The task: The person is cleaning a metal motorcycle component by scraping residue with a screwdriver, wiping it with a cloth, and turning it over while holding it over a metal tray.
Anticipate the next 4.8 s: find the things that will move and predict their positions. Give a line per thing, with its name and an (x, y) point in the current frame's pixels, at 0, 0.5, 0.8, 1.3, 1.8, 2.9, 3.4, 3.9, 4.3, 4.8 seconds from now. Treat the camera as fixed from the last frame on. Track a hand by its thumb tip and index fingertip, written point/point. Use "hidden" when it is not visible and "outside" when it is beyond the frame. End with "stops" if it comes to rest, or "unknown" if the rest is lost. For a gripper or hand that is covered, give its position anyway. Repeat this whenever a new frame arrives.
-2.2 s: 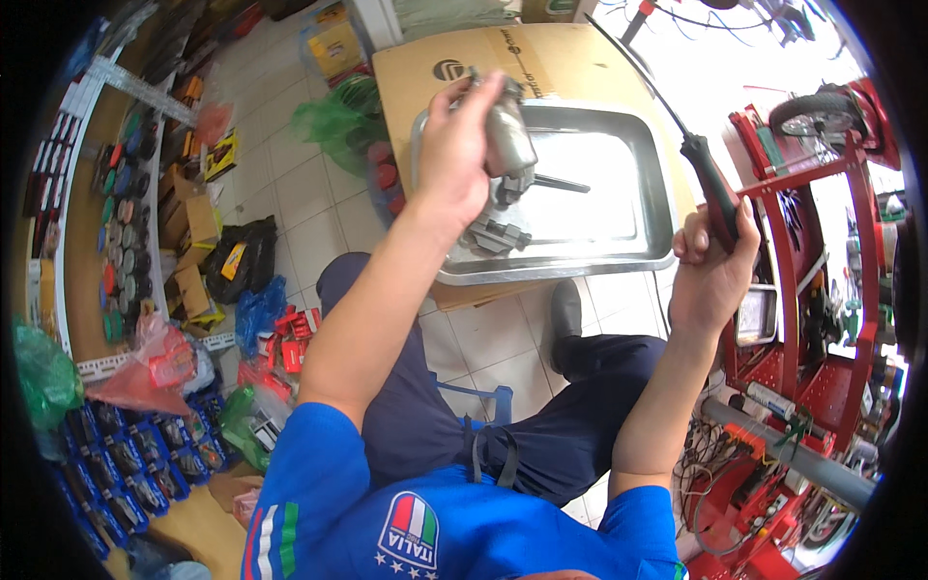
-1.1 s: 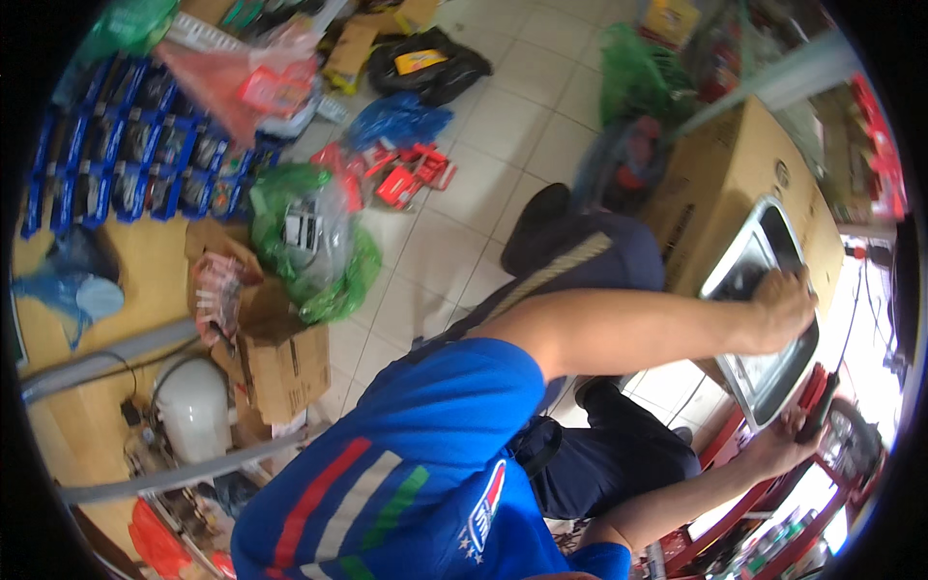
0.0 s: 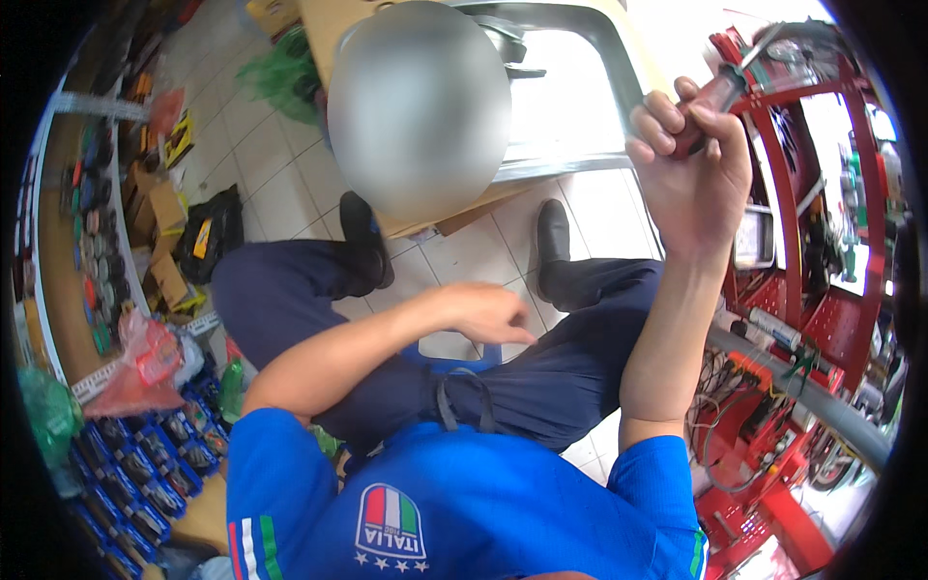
metal starter motor: (500, 39) (500, 39) (500, 39) (500, 39) (500, 39) (500, 39) (500, 39) (500, 39) (500, 39) (475, 49)
long screwdriver with red and black handle: (725, 84) (754, 125) (752, 89) (676, 46) (648, 30) (629, 56) (555, 22) outside (612, 35) (599, 39)
large stainless steel tray: (529, 94) (529, 94) (529, 94) (511, 86) (498, 92) stops
blue plastic stool: (450, 357) (456, 348) (491, 347) (487, 350) (487, 350) (487, 340) (492, 344) (496, 347) stops
left hand: (532, 341)/(511, 330) (482, 391)/(444, 390) (523, 382)/(484, 382) (480, 76)/(465, 75) (371, 122)/(339, 73) (545, 338)/(524, 339) (476, 356)/(465, 356) (486, 353)/(481, 336) (509, 54)/(474, 2) (499, 87)/(443, 34)
right hand: (712, 117)/(685, 88) (746, 126)/(733, 130) (720, 95)/(713, 103) (645, 65)/(651, 77) (627, 61)/(641, 65) (590, 57)/(593, 48) (529, 7)/(543, 16) (469, 50)/(488, 43) (590, 68)/(608, 77) (582, 69)/(596, 69)

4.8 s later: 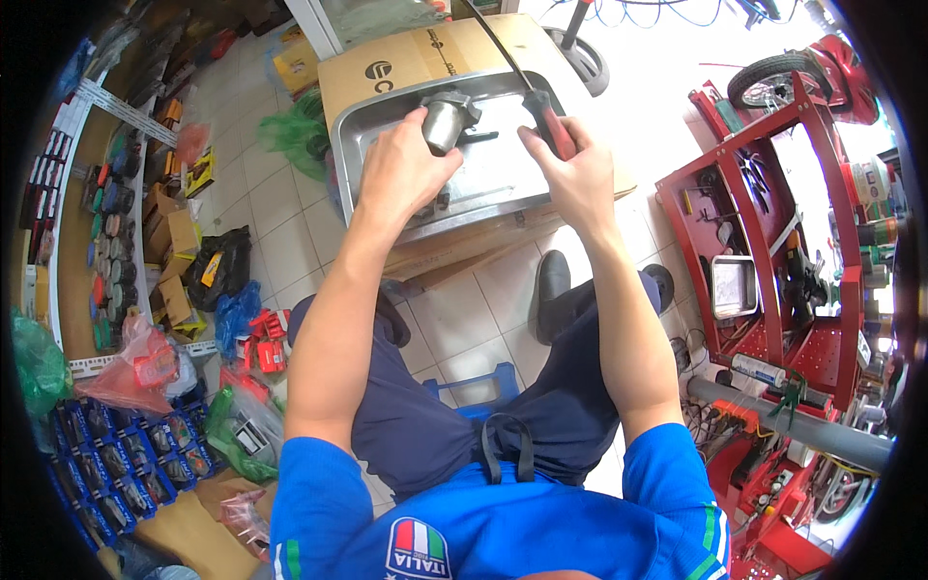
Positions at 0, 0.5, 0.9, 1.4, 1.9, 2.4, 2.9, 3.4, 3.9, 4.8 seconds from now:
metal starter motor: (445, 122) (509, 128) (501, 130) (524, 118) (411, 128) (381, 118) (386, 118) (386, 120) (402, 116) (399, 128)
long screwdriver with red and black handle: (539, 106) (563, 105) (557, 100) (562, 100) (544, 130) (507, 173) (509, 170) (509, 171) (518, 195) (521, 190)
left hand: (463, 154)/(421, 109) (515, 165)/(491, 112) (430, 115)/(409, 105) (535, 145)/(513, 93) (405, 86)/(411, 102) (309, 110)/(382, 86) (311, 106)/(374, 81) (320, 107)/(379, 90) (361, 86)/(380, 83) (361, 92)/(389, 91)
right hand: (522, 133)/(541, 132) (549, 131)/(564, 142) (543, 124)/(559, 135) (541, 127)/(556, 136) (529, 166)/(543, 165) (511, 195)/(528, 200) (513, 187)/(532, 197) (514, 187)/(541, 205) (510, 217)/(530, 232) (523, 229)/(528, 193)

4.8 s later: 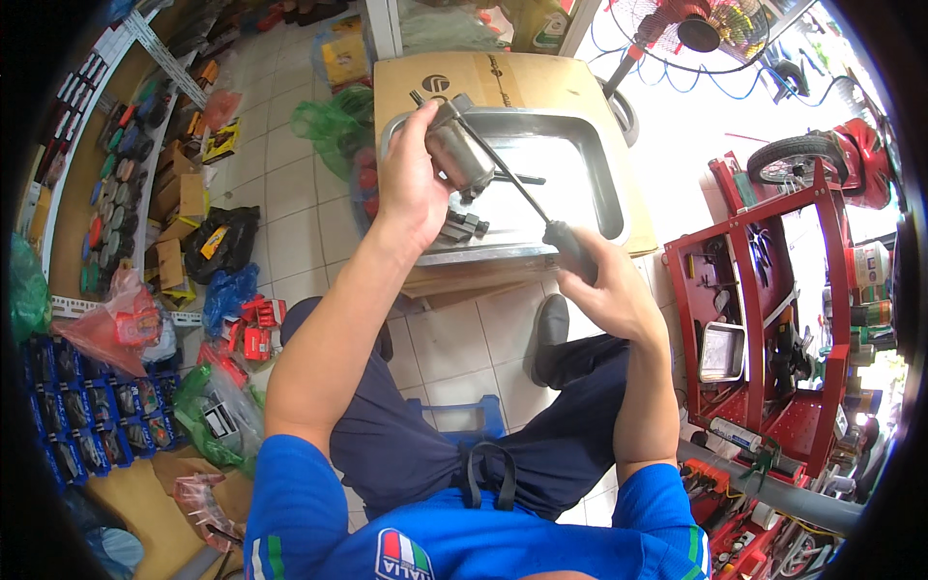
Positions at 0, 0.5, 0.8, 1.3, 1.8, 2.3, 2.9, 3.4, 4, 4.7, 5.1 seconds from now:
metal starter motor: (457, 148) (453, 145) (455, 148) (461, 146) (442, 135) (446, 142) (431, 135) (440, 140) (431, 133) (421, 128) (418, 130)
long screwdriver with red and black handle: (557, 233) (567, 218) (567, 230) (562, 235) (546, 218) (548, 233) (534, 225) (546, 234) (537, 218) stops
left hand: (426, 102)/(451, 108) (417, 100)/(444, 102) (423, 103)/(448, 106) (425, 102)/(452, 107) (407, 99)/(438, 103) (410, 102)/(442, 105) (395, 98)/(429, 102) (404, 102)/(437, 107) (396, 86)/(427, 99) (368, 82)/(421, 94) (366, 84)/(420, 92)
right hand: (552, 271)/(561, 238) (574, 247)/(585, 231) (569, 265)/(576, 238) (560, 263)/(565, 223) (557, 255)/(559, 222) (545, 261)/(558, 238) (552, 272)/(555, 234) (542, 268)/(559, 230) (554, 264)/(559, 220) (539, 255)/(544, 211) (535, 248)/(537, 227)

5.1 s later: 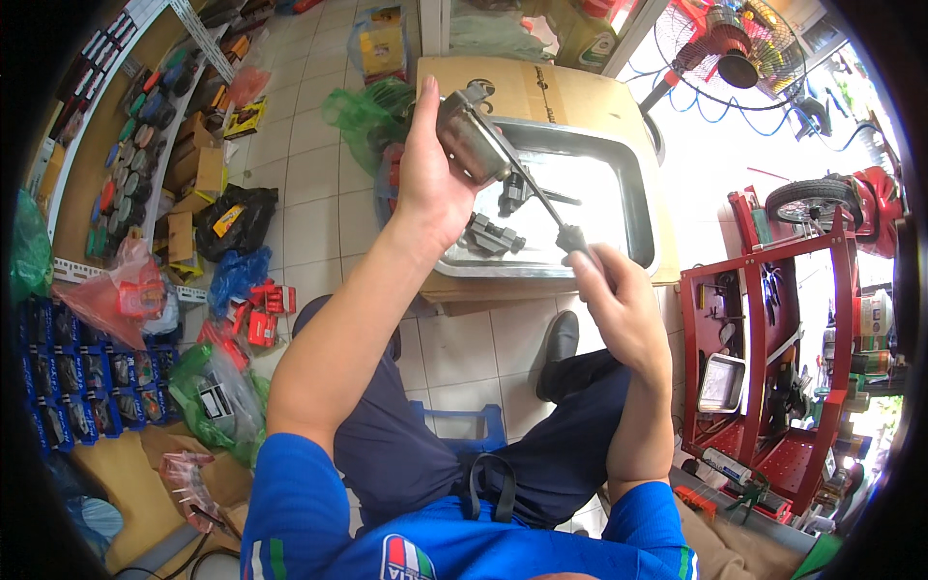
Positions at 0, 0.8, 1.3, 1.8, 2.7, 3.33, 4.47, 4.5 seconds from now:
metal starter motor: (471, 138) (474, 139) (473, 138) (482, 139) (491, 146) (486, 139) (478, 137) (478, 137)
long screwdriver with red and black handle: (570, 238) (566, 242) (569, 245) (571, 246) (562, 270) (563, 263) (578, 247) (576, 247)
left hand: (422, 81)/(474, 98) (418, 78)/(479, 97) (415, 78)/(480, 100) (424, 78)/(485, 101) (438, 83)/(501, 111) (427, 78)/(491, 101) stops
right hand: (571, 272)/(573, 251) (561, 289)/(567, 247) (575, 276)/(578, 253) (573, 274)/(580, 242) (552, 319)/(566, 284) (571, 343)/(572, 256) (574, 304)/(588, 242) (573, 299)/(587, 241)

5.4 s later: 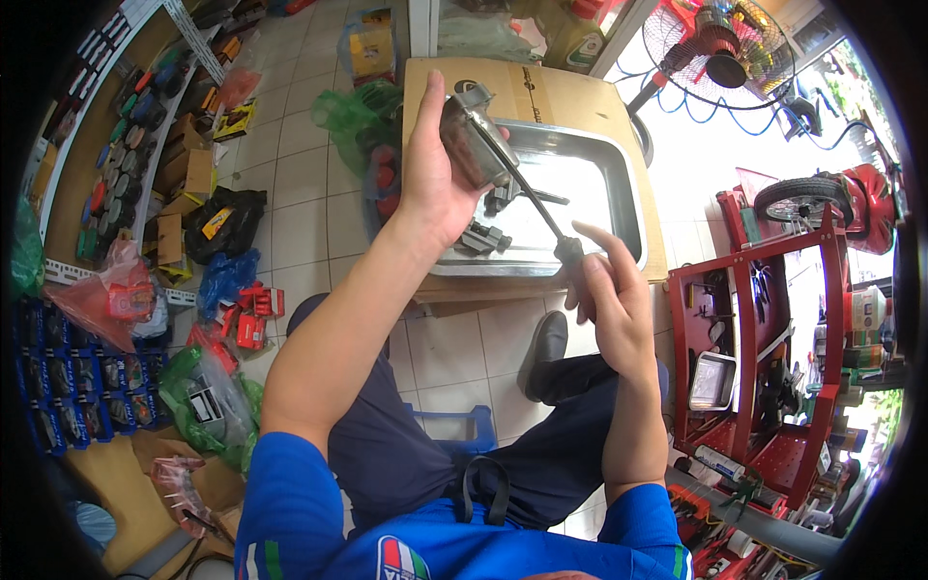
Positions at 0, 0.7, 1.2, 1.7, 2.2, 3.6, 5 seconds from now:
metal starter motor: (474, 139) (477, 136) (466, 128) (464, 129) (464, 128) (452, 123) (461, 129)
long screwdriver with red and black handle: (568, 251) (578, 252) (569, 235) (565, 232) (557, 235) (555, 221) (581, 214)
left hand: (426, 77)/(483, 106) (461, 77)/(482, 100) (431, 76)/(477, 86) (434, 82)/(474, 88) (427, 80)/(481, 85) (415, 76)/(468, 81) (425, 87)/(474, 90)
right hand: (571, 275)/(573, 234) (563, 277)/(567, 239) (578, 275)/(577, 229) (572, 270)/(575, 228) (589, 249)/(557, 232) (623, 240)/(560, 218) (632, 244)/(648, 206)

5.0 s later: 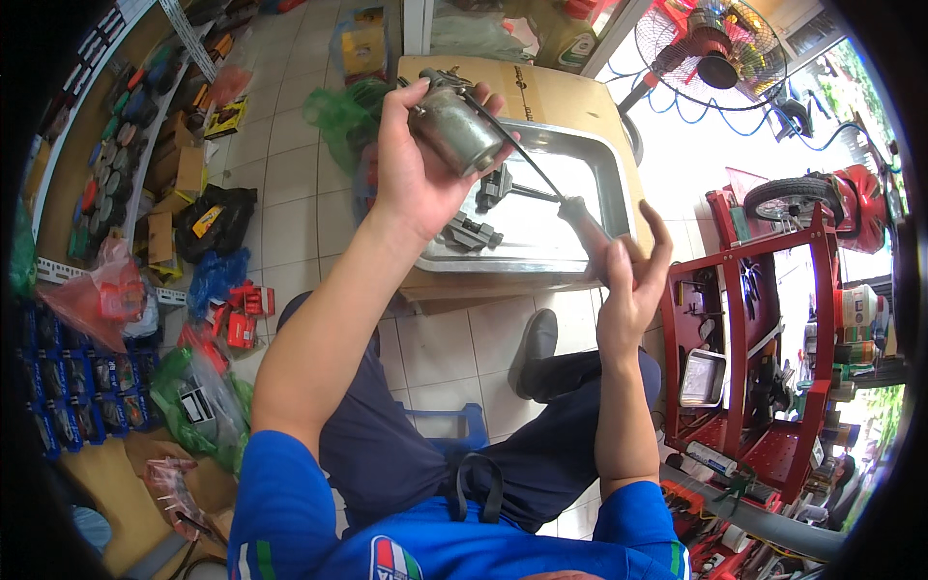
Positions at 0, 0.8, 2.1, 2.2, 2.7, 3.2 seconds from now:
long screwdriver with red and black handle: (573, 210) (566, 209) (569, 199) (567, 196) (562, 192) (557, 197)
right hand: (624, 240)/(640, 203) (654, 267)/(636, 205) (596, 229)/(615, 198) (610, 231)/(610, 201) (623, 214)/(599, 200) (601, 222)/(606, 200)

